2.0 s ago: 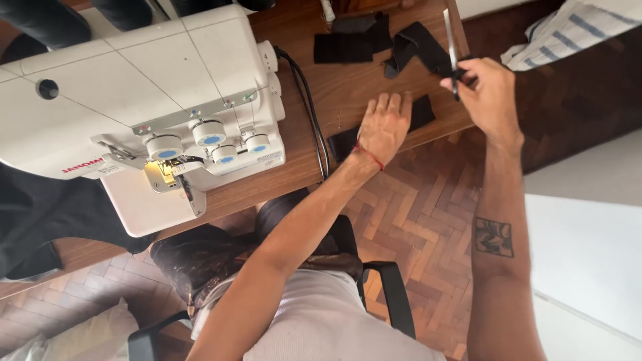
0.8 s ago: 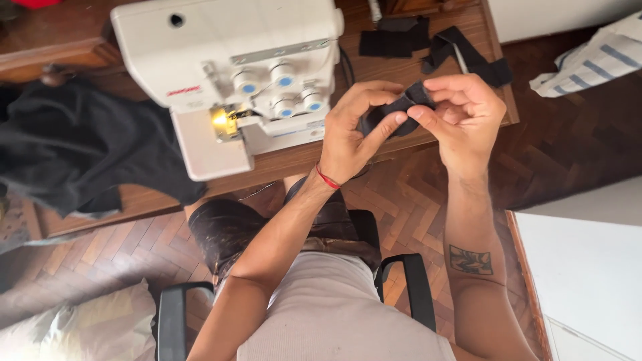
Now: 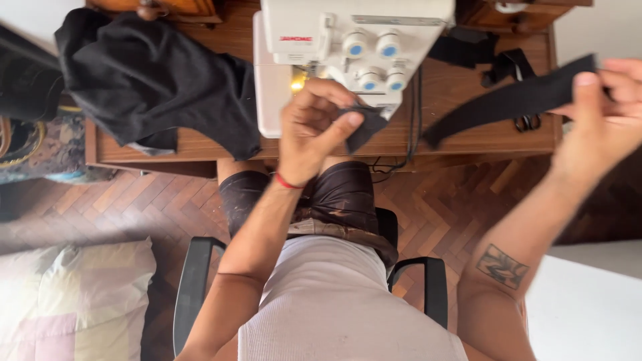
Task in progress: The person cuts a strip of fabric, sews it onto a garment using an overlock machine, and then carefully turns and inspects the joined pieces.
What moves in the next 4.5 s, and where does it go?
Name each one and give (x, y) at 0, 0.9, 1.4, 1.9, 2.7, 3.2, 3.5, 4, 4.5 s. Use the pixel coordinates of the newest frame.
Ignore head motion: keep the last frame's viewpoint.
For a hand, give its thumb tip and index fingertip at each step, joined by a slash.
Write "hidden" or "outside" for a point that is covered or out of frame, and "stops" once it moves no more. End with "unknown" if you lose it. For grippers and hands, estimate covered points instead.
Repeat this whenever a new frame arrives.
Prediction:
short black fabric strip: (361, 120) (271, 104) (285, 107) (287, 112) (283, 104) (285, 99) (290, 99) (284, 104) (282, 102)
long black fabric strip: (512, 98) (486, 94) stops
left hand: (359, 118)/(349, 101) (300, 110)/(297, 89) (311, 108)/(310, 95) (305, 104)/(301, 87) (308, 141)/(302, 112) (304, 146)/(303, 107) (287, 108)/(281, 78) (290, 41)/(248, 46) (277, 24)/(256, 32)
right hand: (586, 70)/(604, 65) (302, 138)/(303, 121) (309, 144)/(317, 128) (307, 123)/(313, 120) (304, 118)/(308, 107) (303, 119)/(302, 102) (302, 128)/(304, 111) stops

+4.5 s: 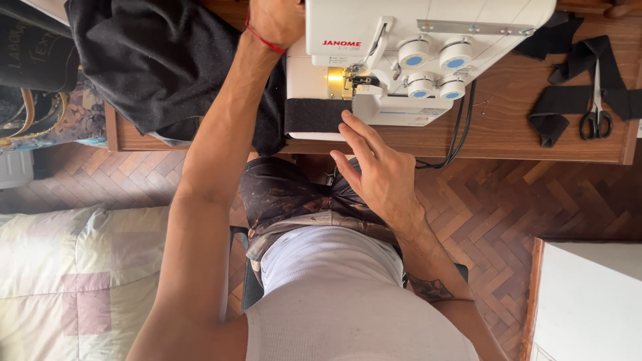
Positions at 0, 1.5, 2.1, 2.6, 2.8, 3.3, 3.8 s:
short black fabric strip: (318, 115) (320, 102) (321, 102) (322, 101) (322, 97) stops
left hand: (315, 8)/(290, 19) (343, 163)/(344, 118) (345, 161)/(345, 116) (344, 161)/(345, 115) (346, 158)/(346, 111) stops
right hand: (334, 149)/(342, 128) (337, 151)/(348, 118) (350, 128)/(356, 107) (356, 97)/(365, 83) stops

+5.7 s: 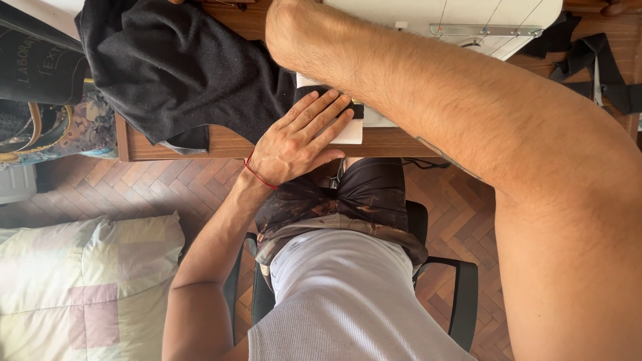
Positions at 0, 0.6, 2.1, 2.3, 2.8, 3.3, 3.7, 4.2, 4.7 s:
left hand: (351, 151)/(356, 113) (348, 166)/(346, 112) (348, 165)/(348, 105) (347, 166)/(348, 104) (345, 165)/(348, 105) (348, 175)/(349, 100) (349, 175)/(348, 96) (356, 177)/(340, 98) (361, 176)/(339, 98)
right hand: (313, 43)/(313, 39) (368, 126)/(369, 114) (334, 156)/(356, 120) (334, 156)/(356, 117) (335, 157)/(356, 118) (358, 162)/(376, 129) (405, 157)/(420, 138) (434, 154)/(447, 152) (488, 145)/(493, 151)

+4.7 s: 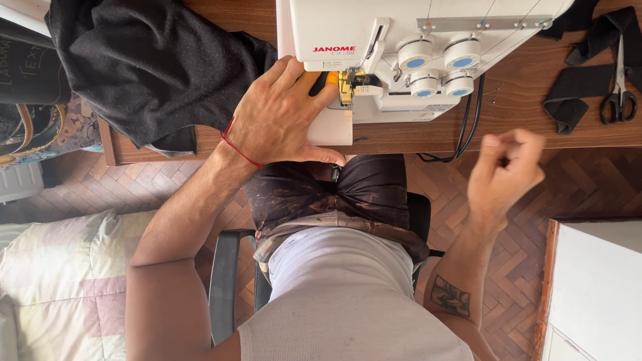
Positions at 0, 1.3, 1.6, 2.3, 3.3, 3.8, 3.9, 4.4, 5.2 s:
black-handled scissors: (619, 89) outside (568, 204) (298, 146) (305, 154) (331, 138) (332, 131) (333, 120) (538, 107)
short black fabric strip: (311, 80) (298, 75) (286, 67) (287, 76) (285, 72) (285, 79) (289, 80) (294, 77) (233, 161)
left hand: (353, 172)/(328, 86) (346, 164)/(306, 80) (331, 121)/(289, 75) (280, 52)/(273, 54) unknown
right hand: (496, 131)/(502, 137) outside (554, 198)/(548, 192) (327, 160)/(295, 163) (324, 176)/(303, 174) (347, 143)/(323, 155) (347, 130)/(322, 145) (338, 130)/(325, 140) (520, 114)/(543, 110)

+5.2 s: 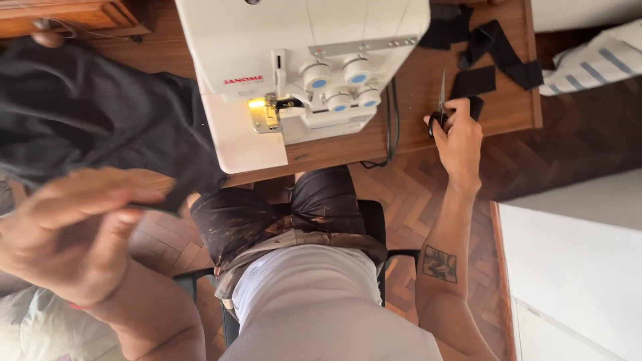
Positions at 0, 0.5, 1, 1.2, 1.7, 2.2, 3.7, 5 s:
short black fabric strip: (150, 201) (223, 190) (235, 213) (183, 195) (81, 107) (80, 108) (118, 131) (118, 131)
long black fabric strip: (471, 84) (471, 84) (471, 84) (471, 84) (476, 89) (484, 85) (325, 142) (232, 148)
left hand: (139, 209)/(125, 187) (236, 178)/(220, 175) (256, 203)/(251, 190) (182, 184)/(169, 175) (90, 101)/(82, 97) (96, 99)/(87, 97) (289, 198)/(290, 187) (262, 172)/(263, 151)
right hand: (429, 117)/(445, 110) (376, 168)/(367, 165) (260, 215)/(271, 176) (341, 179)/(346, 179) (497, 77)/(504, 82) (497, 78)/(522, 72) (371, 85)/(394, 56) (294, 141)/(298, 134)

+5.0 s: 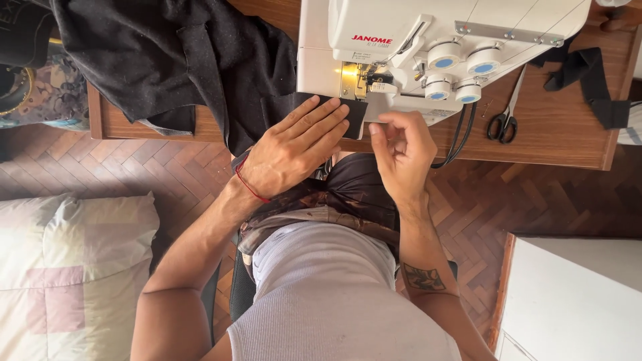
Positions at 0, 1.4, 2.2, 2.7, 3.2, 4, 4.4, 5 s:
long black fabric strip: (326, 112) (326, 133) (351, 121) (323, 125) (320, 108) (331, 108) (336, 101) (336, 95)
left hand: (345, 143)/(351, 123) (330, 119)/(334, 107) (334, 127)/(343, 125) (292, 135)/(288, 117) (346, 143)/(354, 132) (347, 141)/(358, 127) (351, 135)/(359, 120) (355, 136)/(361, 114)
right hand: (376, 121)/(383, 115) (344, 132)/(346, 137) (356, 128)/(357, 114) (358, 126)/(358, 112) (359, 122)/(359, 109) (373, 96)/(378, 80) stops

